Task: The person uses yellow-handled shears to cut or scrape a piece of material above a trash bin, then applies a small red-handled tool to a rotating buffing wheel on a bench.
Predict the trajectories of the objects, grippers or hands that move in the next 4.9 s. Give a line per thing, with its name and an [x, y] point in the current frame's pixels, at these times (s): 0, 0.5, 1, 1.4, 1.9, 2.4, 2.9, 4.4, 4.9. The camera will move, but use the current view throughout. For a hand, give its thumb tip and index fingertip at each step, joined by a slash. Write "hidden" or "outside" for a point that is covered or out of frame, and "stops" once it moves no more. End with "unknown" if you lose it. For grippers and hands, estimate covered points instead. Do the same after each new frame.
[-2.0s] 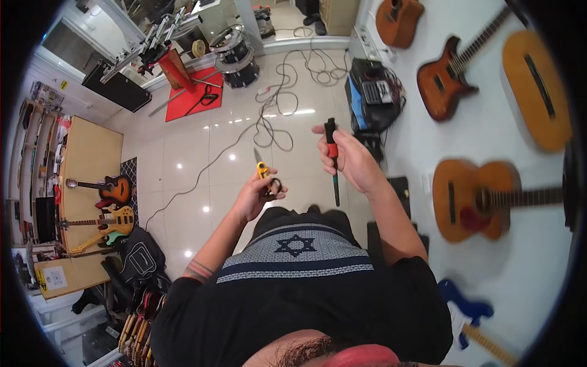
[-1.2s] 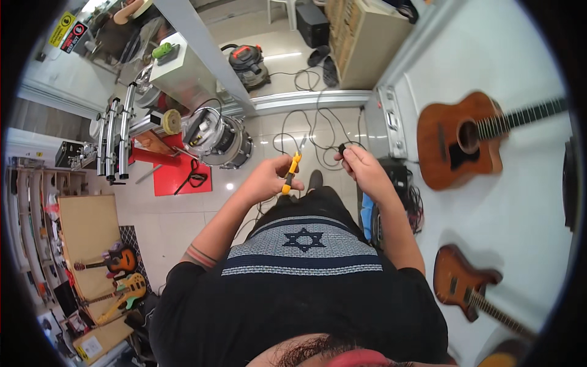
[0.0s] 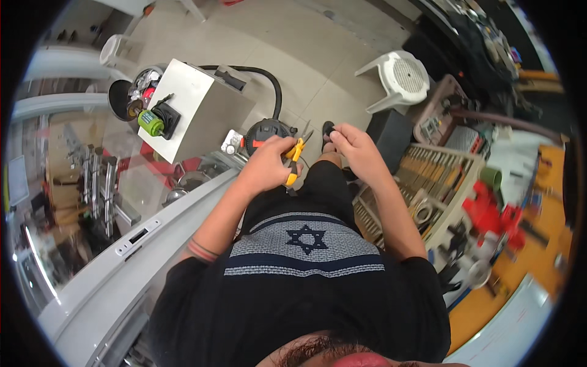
yellow-handled shears: [295, 154] [313, 60] [254, 16] outside [172, 8] [155, 42] [148, 67] [157, 70] [158, 71]
small red and black hand tool: [329, 132] [321, 32] outside outside [160, 0] [138, 42] [137, 73] [150, 76] [149, 77]
left hand: [297, 172]/[294, 155] [321, 70]/[304, 61] [260, 18]/[250, 22] outside/[207, 0] [176, 1]/[172, 13] [156, 38]/[156, 46] [148, 63]/[150, 71] [158, 65]/[161, 70] [159, 68]/[161, 73]
right hand: [332, 138]/[331, 143] [324, 29]/[324, 38] outside outside outside/[160, 3] [136, 41]/[143, 40] [135, 72]/[140, 71] [149, 74]/[155, 71] [148, 77]/[154, 74]

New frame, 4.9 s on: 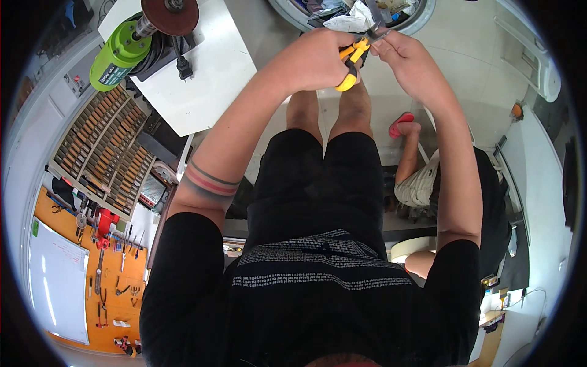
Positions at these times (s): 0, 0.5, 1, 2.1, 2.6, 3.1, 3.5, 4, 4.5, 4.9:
yellow-handled shears: [354, 58] [357, 55] [361, 48] [353, 49] [341, 52] [360, 46] [356, 48] [358, 49] [361, 48] [365, 49]
small red and black hand tool: [376, 34] [379, 28] [380, 23] [378, 20] [385, 24] [380, 19] [377, 20] [378, 19] stops
left hand: [351, 71]/[345, 56] [352, 69]/[349, 56] [356, 63]/[350, 49] [347, 65]/[349, 48] [342, 66]/[338, 49] [356, 64]/[350, 48] [355, 65]/[350, 51] [355, 66]/[358, 49] [357, 65]/[358, 48] [361, 66]/[359, 50]
right hand: [375, 38]/[372, 45] [380, 33]/[375, 38] [381, 30]/[377, 35] [385, 22]/[381, 32] [390, 26]/[383, 32] [381, 27]/[382, 31] [377, 29]/[378, 32] [376, 27]/[381, 29] [379, 28]/[384, 30] [381, 28]/[386, 31]

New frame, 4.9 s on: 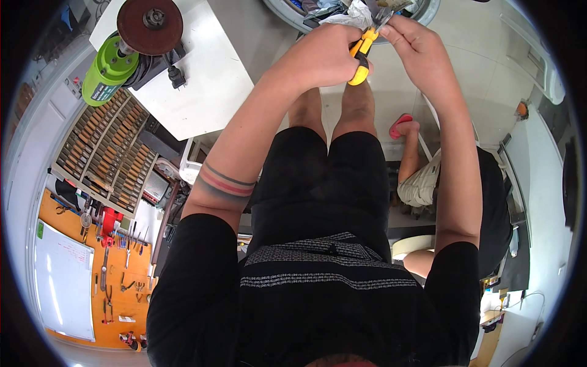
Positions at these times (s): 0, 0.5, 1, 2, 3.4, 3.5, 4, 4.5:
left hand: [361, 68]/[359, 50] [356, 66]/[357, 49] [357, 68]/[358, 50] [356, 64]/[357, 46] [357, 63]/[347, 45] [355, 64]/[347, 47] [355, 63]/[347, 48] [353, 65]/[353, 46]

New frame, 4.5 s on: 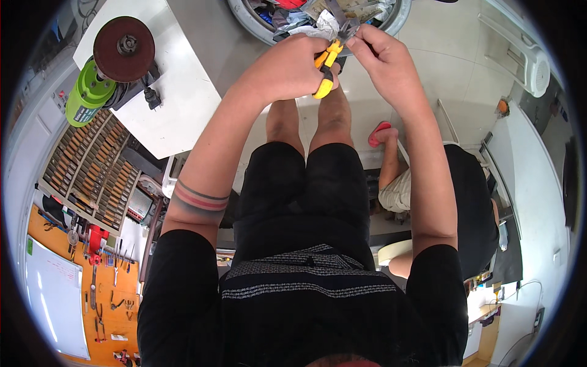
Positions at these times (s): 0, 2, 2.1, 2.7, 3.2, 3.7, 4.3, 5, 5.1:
yellow-handled shears: [329, 61] [327, 59] [327, 60] [331, 61] [334, 56] [332, 56] [335, 58] [318, 54] [317, 58]
right hand: [349, 41]/[351, 42] [352, 39]/[354, 43] [352, 39]/[354, 43] [350, 43]/[352, 47] [354, 36]/[356, 37] [354, 36]/[355, 38] [355, 39]/[355, 43] [368, 32]/[362, 35] [366, 33]/[359, 36]

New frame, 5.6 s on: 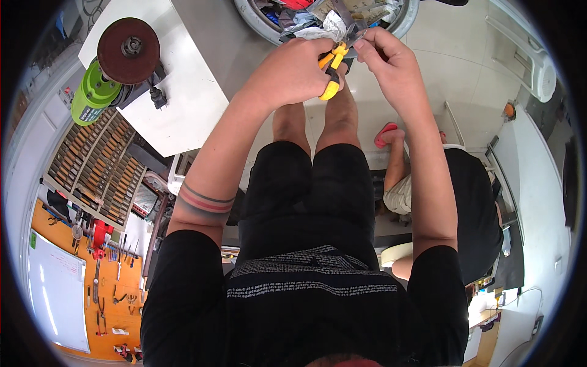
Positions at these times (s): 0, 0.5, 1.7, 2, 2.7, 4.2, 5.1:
right hand: [356, 44]/[356, 44] [355, 45]/[356, 48] [363, 31]/[359, 31] [362, 31]/[359, 30] [358, 36]/[356, 37] [367, 36]/[366, 46] [359, 35]/[359, 39]

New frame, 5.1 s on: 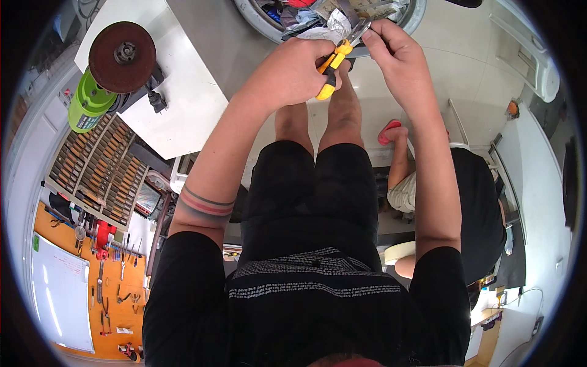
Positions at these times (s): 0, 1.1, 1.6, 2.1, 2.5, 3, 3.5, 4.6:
yellow-handled shears: [336, 60] [324, 47] [327, 59] [313, 60] [340, 67] [272, 80] [245, 102] [249, 104]
small red and black hand tool: [363, 29] [365, 30] [368, 46] [397, 23] [382, 55] [289, 50] [266, 74] [273, 76]
crumpled white paper: [332, 28] [332, 28] [332, 28] [332, 28] [332, 28] [332, 28] [353, 36] [374, 11]
left hand: [332, 77]/[326, 66] [341, 64]/[332, 62] [319, 64]/[305, 45] [314, 70]/[291, 57] [360, 86]/[346, 61] [299, 89]/[282, 71] [273, 114]/[257, 95] [279, 119]/[264, 100]
right hand: [364, 34]/[365, 38] [366, 31]/[365, 32] [332, 38]/[354, 24] [374, 12]/[398, 11] [398, 17]/[379, 30] [316, 76]/[309, 75] [330, 49]/[325, 50] [347, 20]/[354, 5]

